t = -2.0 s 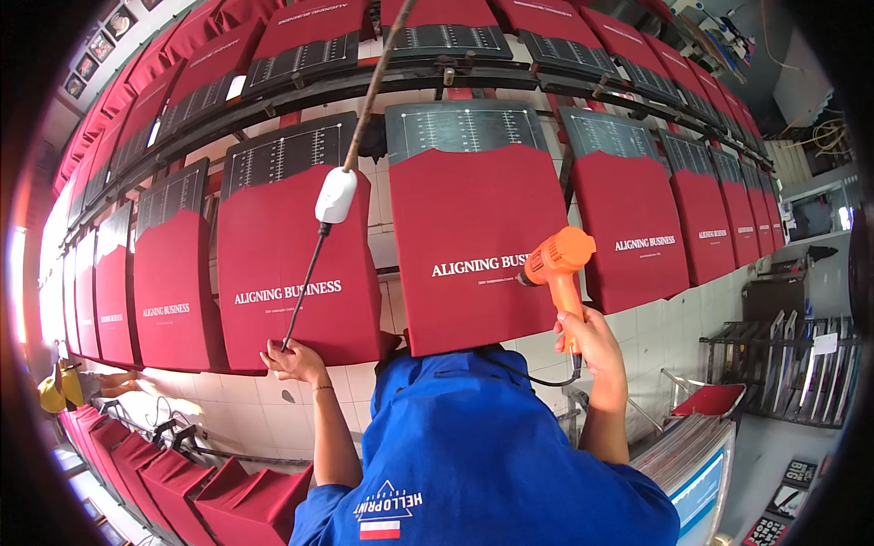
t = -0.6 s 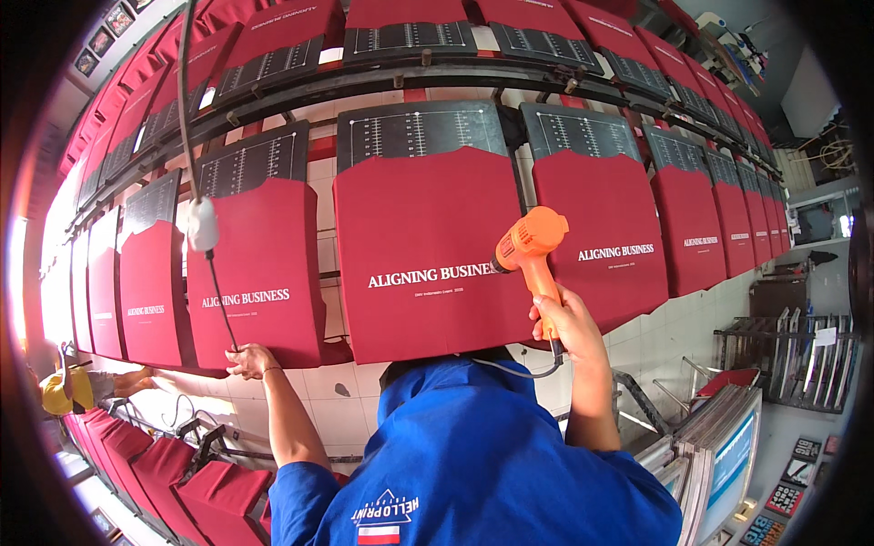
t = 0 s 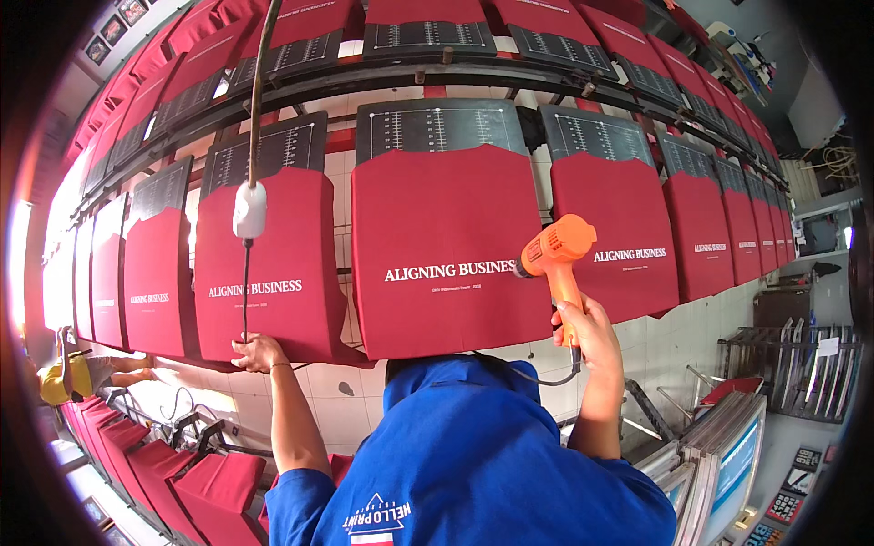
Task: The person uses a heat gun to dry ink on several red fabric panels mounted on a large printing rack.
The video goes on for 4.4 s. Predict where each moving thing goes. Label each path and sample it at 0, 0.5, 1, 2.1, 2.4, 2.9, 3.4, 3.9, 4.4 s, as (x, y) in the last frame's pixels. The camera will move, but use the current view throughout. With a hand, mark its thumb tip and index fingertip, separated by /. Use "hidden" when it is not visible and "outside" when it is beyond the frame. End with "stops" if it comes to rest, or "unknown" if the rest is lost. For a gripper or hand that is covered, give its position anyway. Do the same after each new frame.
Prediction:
orange heat gun: (559, 257) (542, 255) (524, 254) (490, 253) (475, 255) (455, 255) (435, 260) (419, 260) (403, 258)
power cord with white socket: (250, 212) (270, 213) (238, 193) (278, 207) (273, 189) (324, 213) (310, 181) (346, 199) (345, 194)
right hand: (560, 303)/(555, 302) (547, 304)/(542, 300) (538, 303)/(534, 303) (504, 306)/(500, 304) (492, 305)/(488, 303) (470, 306)/(469, 306) (446, 311)/(449, 312) (429, 315)/(433, 313) (413, 314)/(418, 315)

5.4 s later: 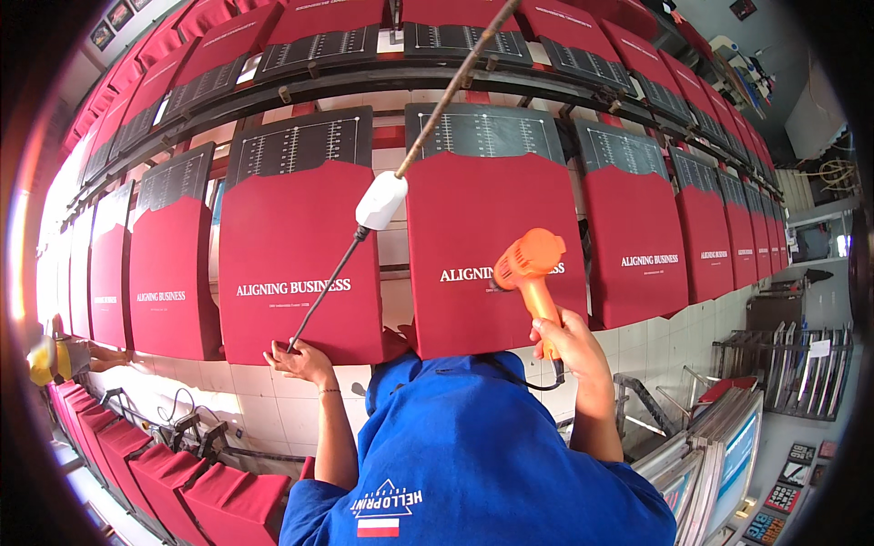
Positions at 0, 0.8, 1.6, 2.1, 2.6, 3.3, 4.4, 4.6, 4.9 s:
orange heat gun: (530, 270) (550, 277) (320, 269) (321, 273) (326, 278) (311, 279) (278, 279) (272, 279) (267, 277)
power cord with white socket: (381, 201) (350, 199) (149, 224) (176, 225) (167, 219) (178, 217) (180, 216) (179, 213) (186, 214)
left hand: (290, 337)/(272, 342) (288, 343)/(270, 340) (142, 335)/(134, 331) (163, 333)/(155, 331) stops
right hand: (536, 321)/(533, 320) (561, 325)/(553, 324) (325, 321)/(336, 322) (314, 321)/(323, 321) (317, 328)/(327, 326) (304, 332)/(315, 327) (279, 328)/(291, 329) (274, 329)/(287, 329) (268, 330)/(280, 328)

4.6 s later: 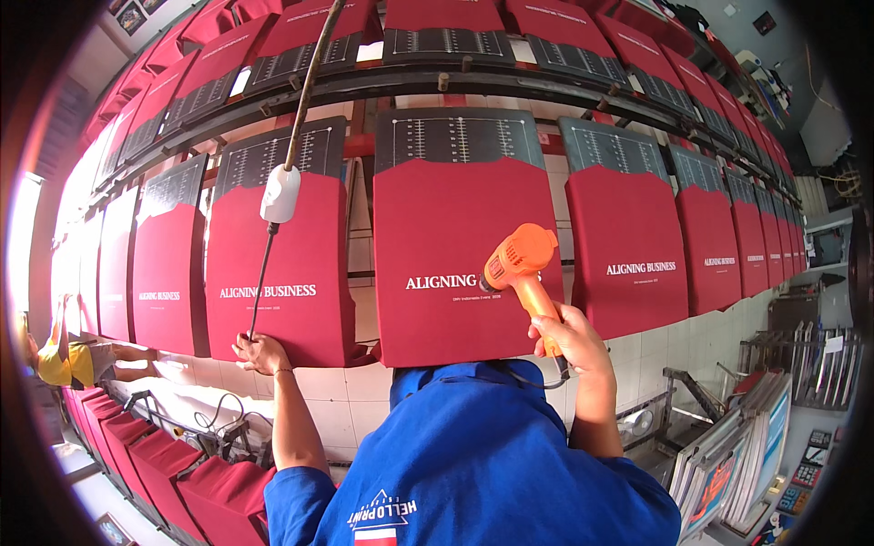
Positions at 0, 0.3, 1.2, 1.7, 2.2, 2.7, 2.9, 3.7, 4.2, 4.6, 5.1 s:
orange heat gun: (522, 268) (513, 266) (481, 264) (473, 267) (459, 269) (440, 269) (432, 270) (412, 271) (494, 263) (486, 292) (536, 289)
power cord with white socket: (280, 195) (291, 198) (342, 187) (357, 182) (361, 182) (361, 181) (359, 181) (357, 180) (348, 181) (343, 180) (324, 184)
right hand: (537, 317)/(532, 318) (525, 320)/(520, 318) (492, 316)/(490, 314) (480, 321)/(481, 319) (467, 321)/(467, 318) (453, 321)/(456, 322) (446, 322)/(450, 323) (426, 325)/(432, 325) (492, 313)/(493, 315) (496, 345)/(495, 343) (536, 341)/(534, 339)

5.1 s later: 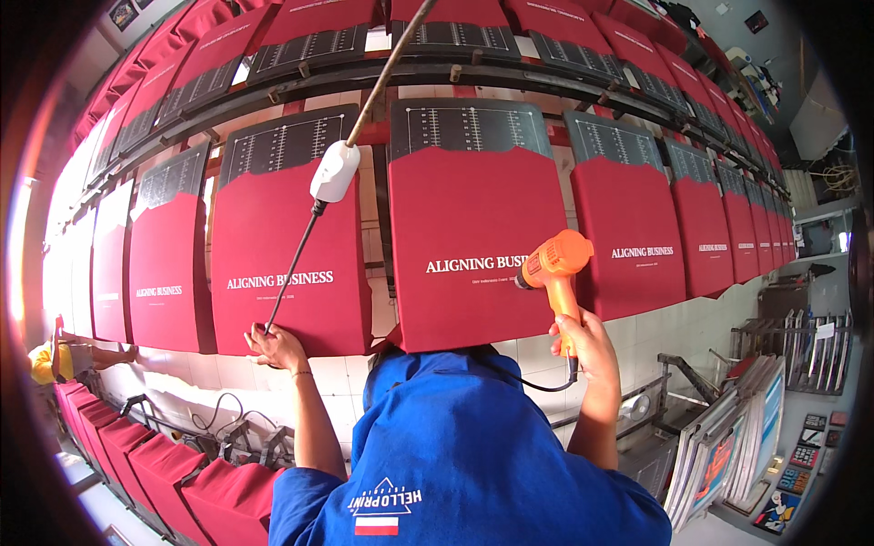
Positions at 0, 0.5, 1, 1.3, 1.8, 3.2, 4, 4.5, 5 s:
orange heat gun: (557, 269) (531, 269) (368, 263) (307, 258) (304, 261) (279, 267) (268, 266) (256, 266) (245, 266)
power cord with white socket: (335, 172) (320, 181) (148, 195) (119, 220) (143, 211) (177, 196) (173, 193) (184, 204) (193, 208)
left hand: (267, 327)/(252, 324) (247, 336)/(237, 330) (141, 323)/(136, 319) (144, 322)/(142, 323) (156, 323)/(151, 324) stops
right hand: (560, 317)/(555, 317) (542, 319)/(535, 320) (382, 316)/(388, 314) (304, 310)/(316, 310) (298, 309)/(311, 311) (276, 317)/(289, 314) (264, 317)/(278, 318) (254, 317)/(267, 320) (243, 316)/(258, 317)

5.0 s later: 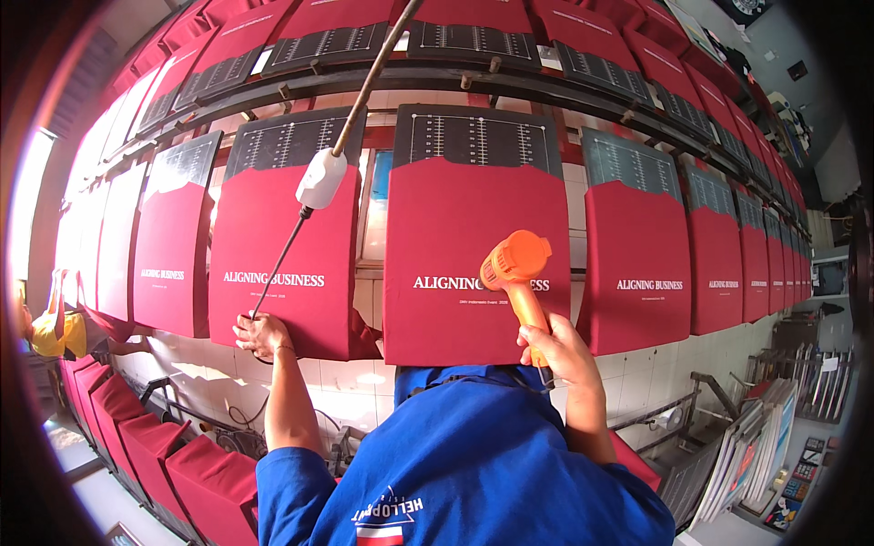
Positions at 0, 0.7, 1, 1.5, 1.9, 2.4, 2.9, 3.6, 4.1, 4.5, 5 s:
orange heat gun: (516, 270) (498, 268) (485, 272) (468, 272) (457, 270) (433, 272) (418, 273) (492, 268) (488, 297) (539, 301) (463, 291)
power cord with white socket: (321, 180) (319, 176) (317, 165) (334, 172) (336, 157) (398, 161) (409, 159) (381, 157) (362, 150) (367, 156) (272, 170)
left hand: (251, 315)/(239, 318) (253, 316)/(239, 317) (253, 315)/(240, 317) (252, 315)/(240, 319) (256, 314)/(242, 318) (263, 312)/(251, 311) (264, 313)/(253, 310) (267, 314)/(252, 310) (267, 314)/(252, 309) (268, 317)/(255, 311) (210, 318)/(205, 311)
right hand: (526, 327)/(521, 327) (509, 325)/(505, 326) (503, 326)/(498, 325) (489, 323)/(485, 323) (473, 325)/(472, 328) (444, 326)/(448, 327) (429, 328)/(435, 332) (488, 320)/(488, 325) (489, 354)/(489, 355) (531, 351)/(528, 352) (459, 351)/(459, 349)

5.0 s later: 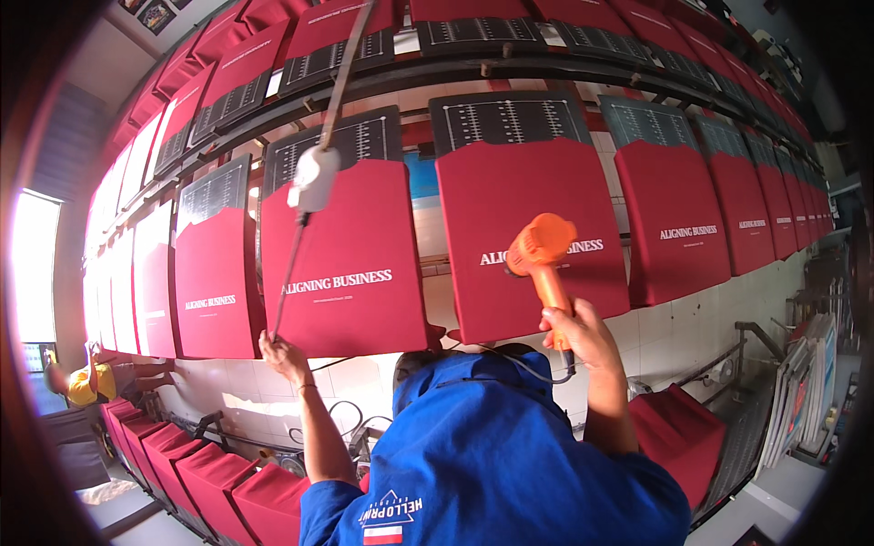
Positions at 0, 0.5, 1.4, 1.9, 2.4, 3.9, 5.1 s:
orange heat gun: (541, 254) (382, 258) (374, 265) (374, 271) (360, 271) (329, 271) (303, 277)
power cord with white socket: (314, 180) (165, 225) (200, 255) (207, 235) (221, 215) (226, 207) (237, 215)
left hand: (272, 336)/(265, 331) (180, 337)/(174, 336) (202, 342)/(201, 341) (204, 343)/(202, 342) (213, 347)/(205, 358) stops
right hand: (548, 309)/(545, 310) (383, 310)/(396, 311) (368, 312)/(373, 318) (372, 320)/(379, 325) (364, 323)/(372, 322) (336, 320)/(348, 323) (307, 323)/(320, 328)

